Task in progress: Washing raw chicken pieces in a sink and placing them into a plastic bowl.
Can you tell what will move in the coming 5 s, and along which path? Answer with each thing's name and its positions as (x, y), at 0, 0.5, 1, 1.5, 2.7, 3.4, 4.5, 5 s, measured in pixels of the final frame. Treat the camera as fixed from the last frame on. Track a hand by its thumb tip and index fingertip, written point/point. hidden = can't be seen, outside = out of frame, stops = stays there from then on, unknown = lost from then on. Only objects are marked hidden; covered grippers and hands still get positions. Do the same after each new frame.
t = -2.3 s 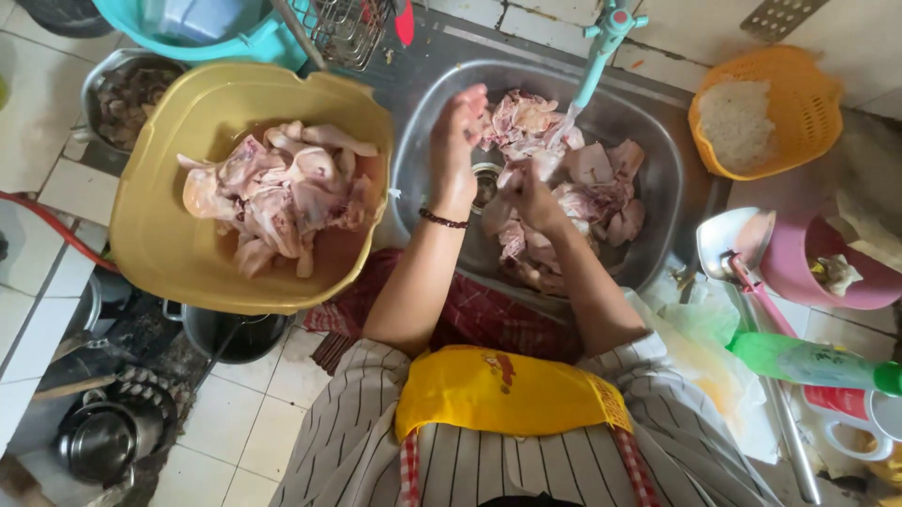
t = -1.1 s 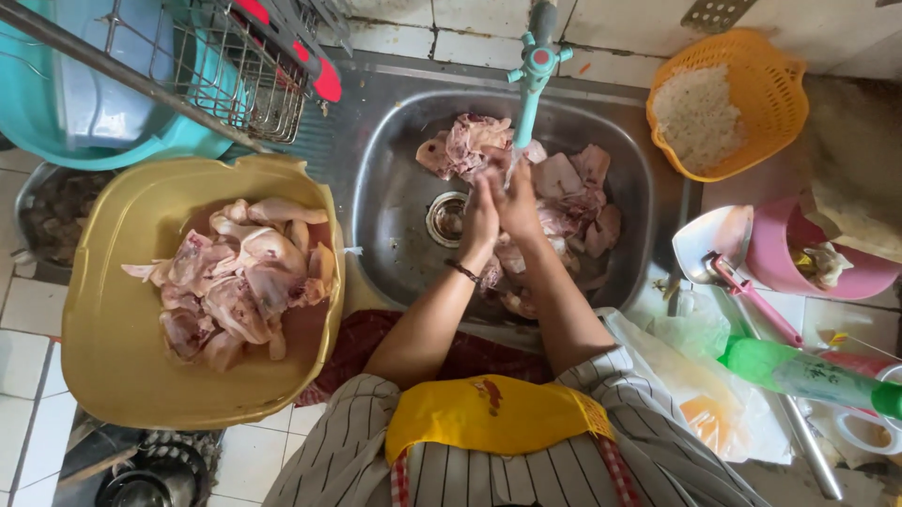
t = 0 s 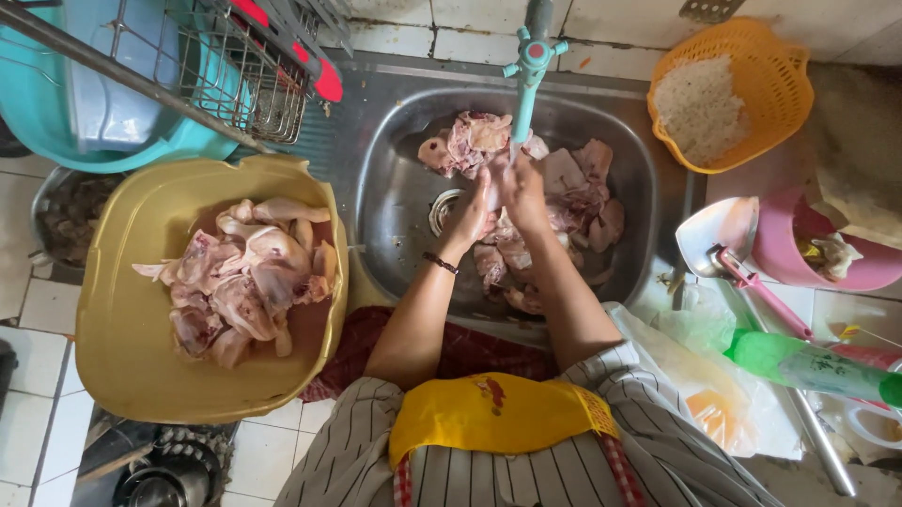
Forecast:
raw chicken drumstick: (498, 180) (497, 184) (493, 187) (500, 183) (494, 185) (457, 158) (283, 269) (283, 269)
raw chicken wing piece: hidden hidden hidden hidden hidden hidden (454, 236) (498, 161)
left hand: (483, 169)/(491, 177) (488, 173)/(487, 177) (480, 168)/(493, 170) (480, 173)/(487, 170) (472, 160)/(501, 195) (471, 163)/(448, 156) (344, 170)/(336, 139) (492, 150)/(480, 142)
right hand: (492, 159)/(488, 160) (496, 169)/(502, 161) (499, 160)/(499, 143) (523, 151)/(508, 150) (503, 183)/(497, 141) (506, 163)/(506, 170) (440, 234)/(447, 232) (524, 140)/(509, 134)

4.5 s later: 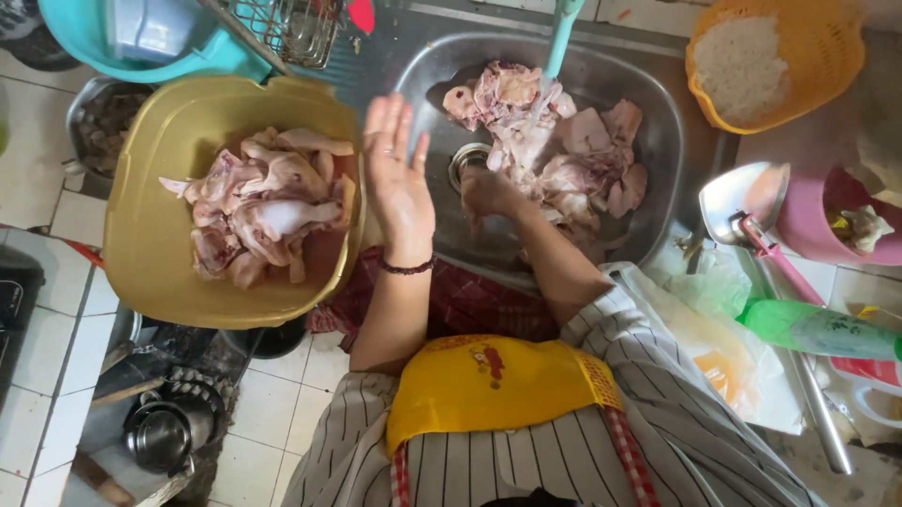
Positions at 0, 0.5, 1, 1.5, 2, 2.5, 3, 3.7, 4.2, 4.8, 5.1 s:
raw chicken wing piece: (479, 211) (539, 135) (544, 154) (545, 162) (547, 162) (547, 175) (549, 155) (518, 248) (524, 195) (534, 155) (545, 167)
left hand: (383, 130)/(377, 97) (534, 124)/(521, 114) (536, 132)/(535, 124) (560, 148)/(554, 163) (543, 148)/(539, 162) (559, 162)/(556, 144) (549, 151)/(542, 136) (504, 150)/(501, 149) (523, 155)/(510, 176) (509, 126)/(535, 141) (534, 135)/(550, 164)
right hand: (465, 207)/(473, 206) (568, 114)/(553, 108) (571, 121)/(556, 126) (554, 135)/(546, 149) (569, 128)/(561, 145) (560, 128)/(568, 115) (590, 119)/(566, 130) (521, 220)/(509, 211) (515, 206)/(510, 191) (526, 166)/(535, 139) (557, 139)/(553, 142)

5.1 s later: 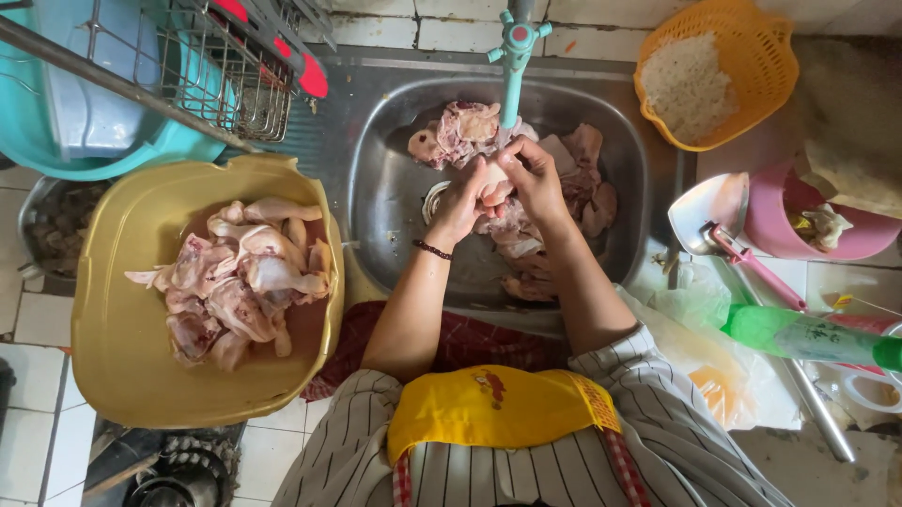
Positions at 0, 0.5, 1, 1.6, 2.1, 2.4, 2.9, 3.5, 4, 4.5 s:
left hand: (480, 153)/(501, 178) (508, 183)/(499, 166) (505, 180)/(497, 153) (525, 201)/(507, 171) (497, 198)/(491, 163) (497, 176)/(495, 161) (500, 186)/(489, 150) (474, 176)/(468, 152) (475, 196)/(482, 171) (492, 171)/(480, 159)
right hand: (503, 153)/(500, 157) (515, 142)/(512, 157) (505, 149)/(511, 155) (505, 156)/(510, 154) (496, 177)/(504, 155) (489, 179)/(497, 168) (505, 148)/(512, 150) (490, 151)/(498, 151) (499, 149)/(502, 155) (535, 130)/(527, 147)

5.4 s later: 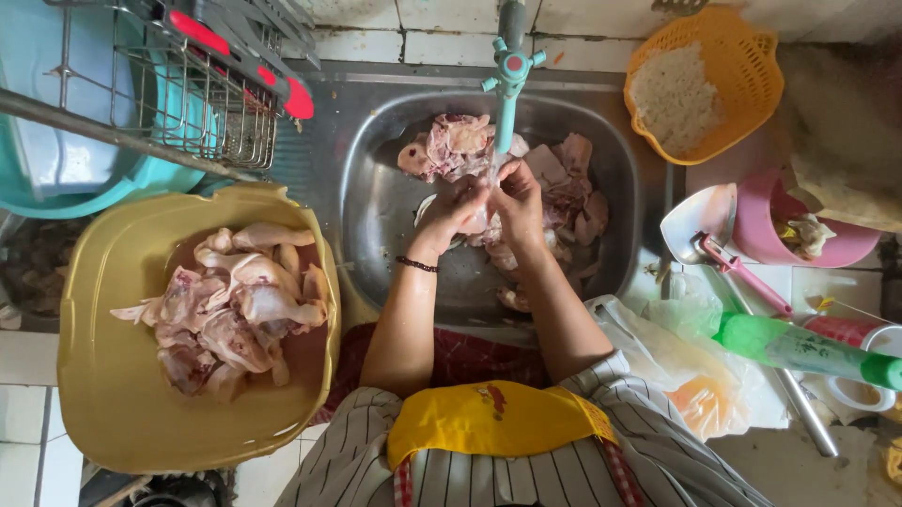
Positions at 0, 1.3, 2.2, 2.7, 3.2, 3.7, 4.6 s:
raw chicken wing piece: (478, 206) (223, 325) stops
raw chicken thigh piece: hidden (460, 184) (495, 201) (487, 191) (494, 191) (487, 178) (477, 179)
left hand: (484, 191)/(488, 193) (338, 220)/(337, 191) (490, 186)/(493, 182) (475, 184)/(477, 168) (489, 180)/(480, 184) (473, 185)/(470, 190) (464, 182)/(464, 171)
right hand: (477, 179)/(495, 179) (456, 182)/(462, 172) (489, 180)/(485, 173) (458, 202)/(468, 173) (492, 182)/(487, 186) (482, 190)/(494, 161) (458, 201)/(470, 162)

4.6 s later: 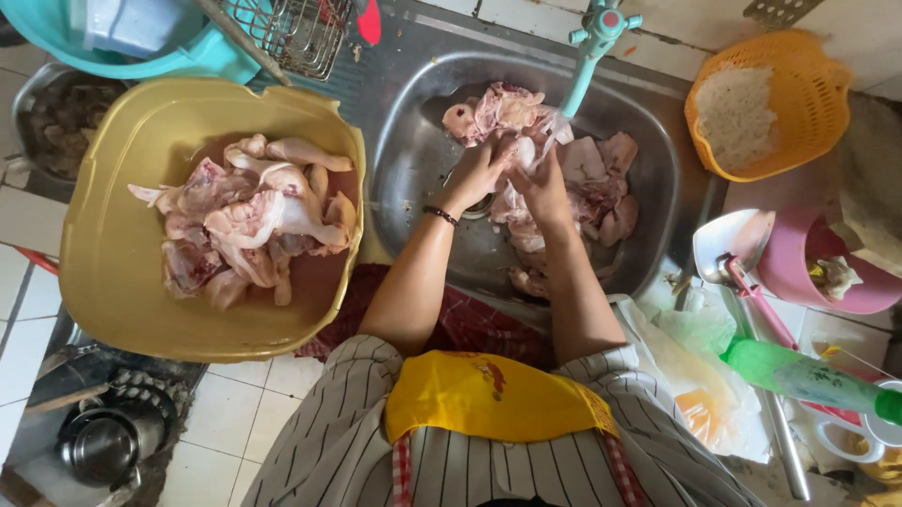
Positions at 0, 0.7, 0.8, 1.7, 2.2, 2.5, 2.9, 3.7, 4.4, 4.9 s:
raw chicken thigh piece: (521, 152) (512, 160) (513, 161) (430, 83) (282, 214) stops
raw chicken piece with loose skin: hidden hidden hidden hidden (523, 148) (525, 181) (542, 194) (554, 176) (558, 184) (555, 185)
left hand: (517, 146)/(516, 137) (502, 134)/(487, 173) (514, 137)/(510, 171) (396, 105)/(405, 102) (501, 157)/(515, 133) (515, 188)/(514, 169) (542, 217)/(541, 202) (544, 184)/(553, 175) (542, 171)/(542, 168) (556, 195)/(553, 180)
right hand: (503, 166)/(525, 129) (510, 157)/(533, 115) (494, 165)/(508, 158) (490, 174)/(493, 153) (498, 189)/(504, 176) (550, 168)/(508, 180) (524, 179)/(537, 193) (548, 166)/(535, 164) (562, 165)/(556, 175) (567, 173)/(552, 181)

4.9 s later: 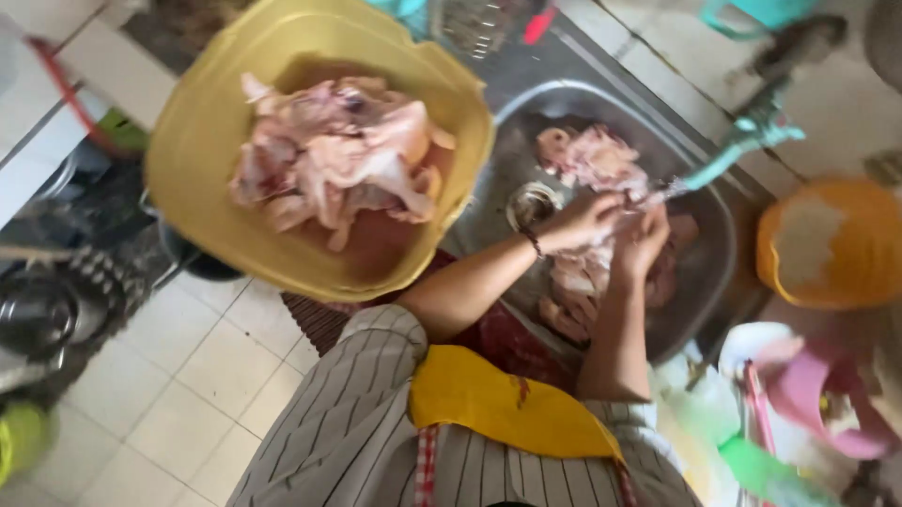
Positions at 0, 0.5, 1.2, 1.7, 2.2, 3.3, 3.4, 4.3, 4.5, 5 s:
raw chicken piece with loose skin: (629, 214) (625, 218) (631, 208) (592, 225) (582, 221) (623, 211) (624, 212) (621, 190) (619, 191) (607, 186)
left hand: (622, 223)/(623, 208) (622, 201)/(620, 206) (608, 224)/(621, 207) (582, 230)/(598, 213) (567, 225)/(578, 217) (623, 227)/(617, 220) (622, 212)/(619, 211) (621, 199)/(618, 183) (622, 192)/(617, 175) (609, 177)/(601, 166)
right hand: (652, 208)/(633, 209) (676, 192)/(650, 197) (672, 204)/(677, 201) (628, 225)/(635, 205) (615, 220)/(637, 220) (641, 208)/(627, 213) (663, 203)/(640, 218) (620, 207)/(625, 199) (667, 214)/(651, 203) (612, 192)/(658, 187)

